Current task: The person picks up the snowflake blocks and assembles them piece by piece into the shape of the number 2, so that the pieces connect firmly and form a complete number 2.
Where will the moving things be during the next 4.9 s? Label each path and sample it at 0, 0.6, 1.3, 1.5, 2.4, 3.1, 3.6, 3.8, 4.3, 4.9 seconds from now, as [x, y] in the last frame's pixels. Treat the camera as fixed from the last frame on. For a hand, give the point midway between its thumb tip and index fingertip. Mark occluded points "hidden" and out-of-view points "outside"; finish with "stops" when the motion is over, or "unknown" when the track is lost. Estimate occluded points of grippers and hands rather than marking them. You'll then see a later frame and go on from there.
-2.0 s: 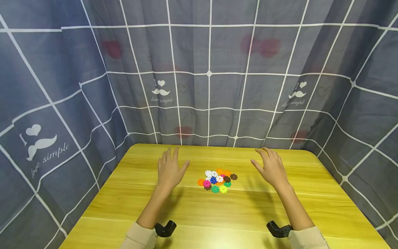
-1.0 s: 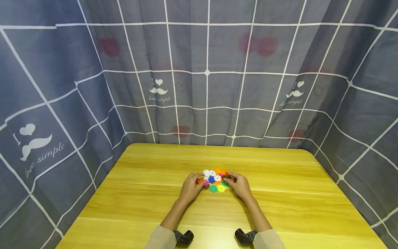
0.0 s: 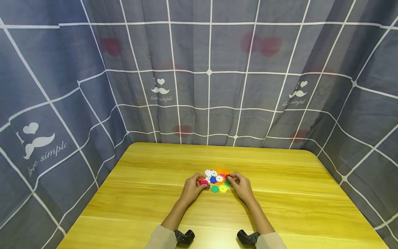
pink snowflake block: [204, 182] [209, 182] [212, 184] [213, 184] [215, 187] [215, 187] [214, 187] [214, 187] [209, 185] [208, 190]
brown snowflake block: [229, 177] [221, 182] [219, 184] [219, 184] [218, 187] [218, 185] [218, 185] [217, 185] [215, 183] [212, 185]
left hand: [205, 183] [209, 185] [211, 188] [212, 187] [213, 191] [213, 191] [212, 190] [212, 189] [210, 187] [210, 185]
right hand: [228, 180] [220, 183] [219, 186] [220, 186] [219, 189] [219, 189] [218, 188] stops

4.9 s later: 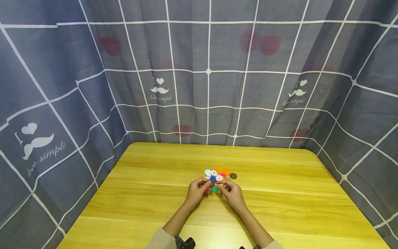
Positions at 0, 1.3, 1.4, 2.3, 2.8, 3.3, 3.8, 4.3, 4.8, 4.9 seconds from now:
pink snowflake block: [208, 190] [205, 188] [205, 188] [206, 192] [208, 196] [202, 191] [200, 190] [200, 190] hidden hidden
green snowflake block: [215, 189] [216, 186] [216, 186] [214, 188] [216, 185] [210, 182] [209, 182] [210, 184] [211, 187] [210, 188]

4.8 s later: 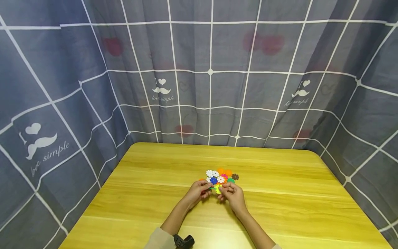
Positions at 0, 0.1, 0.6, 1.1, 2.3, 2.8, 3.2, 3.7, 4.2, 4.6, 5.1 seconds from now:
pink snowflake block: hidden hidden hidden [205, 197] [200, 202] [199, 201] [200, 202] [200, 203] [199, 202] stops
green snowflake block: [212, 188] [211, 189] [211, 188] [213, 188] [208, 190] [207, 189] [207, 190] [207, 191] [204, 191] stops
yellow snowflake block: [218, 188] [216, 189] [216, 188] [217, 186] [214, 188] [212, 186] [213, 187] [213, 188] [209, 188] [207, 182] [207, 182]
green snowflake block: [231, 181] [231, 181] [231, 181] [231, 181] [230, 185] [219, 187] [218, 189] [218, 188] [214, 185] stops
right hand: [219, 190] [219, 190] [217, 189] [220, 187] [227, 186] [220, 190] [219, 192] [217, 192] [221, 178] [219, 181] [222, 184]

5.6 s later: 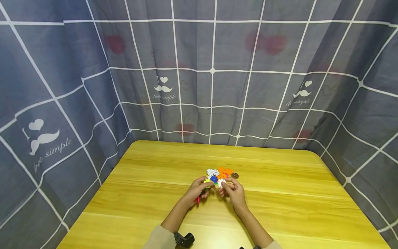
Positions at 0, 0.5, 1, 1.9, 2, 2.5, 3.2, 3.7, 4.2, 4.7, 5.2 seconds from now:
pink snowflake block: [198, 201] [199, 201] [197, 202] [200, 213] [200, 213] [202, 211] [202, 210] [201, 210] [206, 210] [200, 208] [200, 210]
green snowflake block: [203, 192] hidden hidden [199, 199] [199, 199] [200, 198] [200, 196] [200, 197] [201, 199] [194, 196] [195, 198]
yellow snowflake block: [207, 182] [207, 182] [208, 183] [203, 193] [203, 193] [202, 192] [203, 191] [203, 192] [203, 191] [195, 189] [196, 191]
green snowflake block: [216, 185] [216, 185] [216, 187] [208, 188] [208, 188] [206, 187] [207, 186] [208, 187] [206, 186] [197, 183] [200, 186]
white snowflake block: [221, 183] [220, 184] [219, 186] [213, 186] [213, 187] [210, 184] [212, 183] [213, 185] [211, 183] [201, 181] [204, 182]
orange snowflake block: [221, 181] [221, 181] [221, 181] [221, 181] [221, 181] [221, 181] [219, 184] [218, 186] [217, 183] [206, 178] [209, 181]
left hand: [211, 185] [210, 186] [212, 187] [211, 186] [212, 187] [209, 185] [209, 184] [209, 186] [209, 184] [202, 179] [205, 180]
right hand: [221, 184] [221, 187] [219, 190] [221, 179] [224, 177] [223, 179] [218, 188] [218, 191] [218, 186] [209, 186] [208, 190]

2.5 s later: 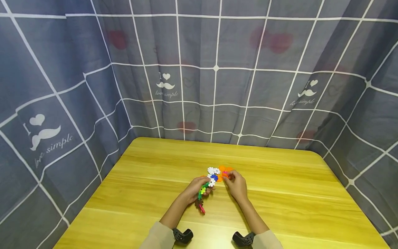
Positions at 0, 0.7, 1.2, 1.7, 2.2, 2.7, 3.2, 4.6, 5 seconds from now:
green snowflake block: [206, 185] [208, 185] [209, 186] [207, 185] [198, 181] [200, 185] [201, 186] hidden hidden
white snowflake block: [211, 183] [213, 182] [214, 184] [212, 182] [202, 179] [205, 181] stops
orange snowflake block: [221, 178] [220, 183] [219, 185] [218, 182] [207, 177] [210, 179] [212, 182] stops
left hand: [209, 183] [209, 183] [210, 185] [210, 182] [203, 177] [206, 179] [207, 181] [210, 186] [211, 189]
right hand: [224, 178] [219, 187] [218, 190] [219, 185] [210, 185] [209, 189] [210, 191] [218, 185] [217, 188]

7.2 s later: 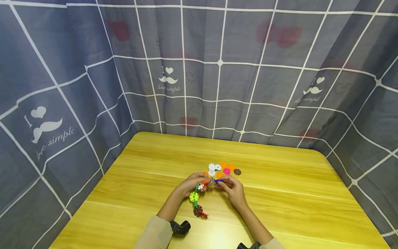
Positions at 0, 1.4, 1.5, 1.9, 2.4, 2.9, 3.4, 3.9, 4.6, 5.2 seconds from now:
pink snowflake block: [204, 214] [207, 214] [207, 214] [212, 212] [210, 211] [210, 214] [209, 215] [210, 213] stops

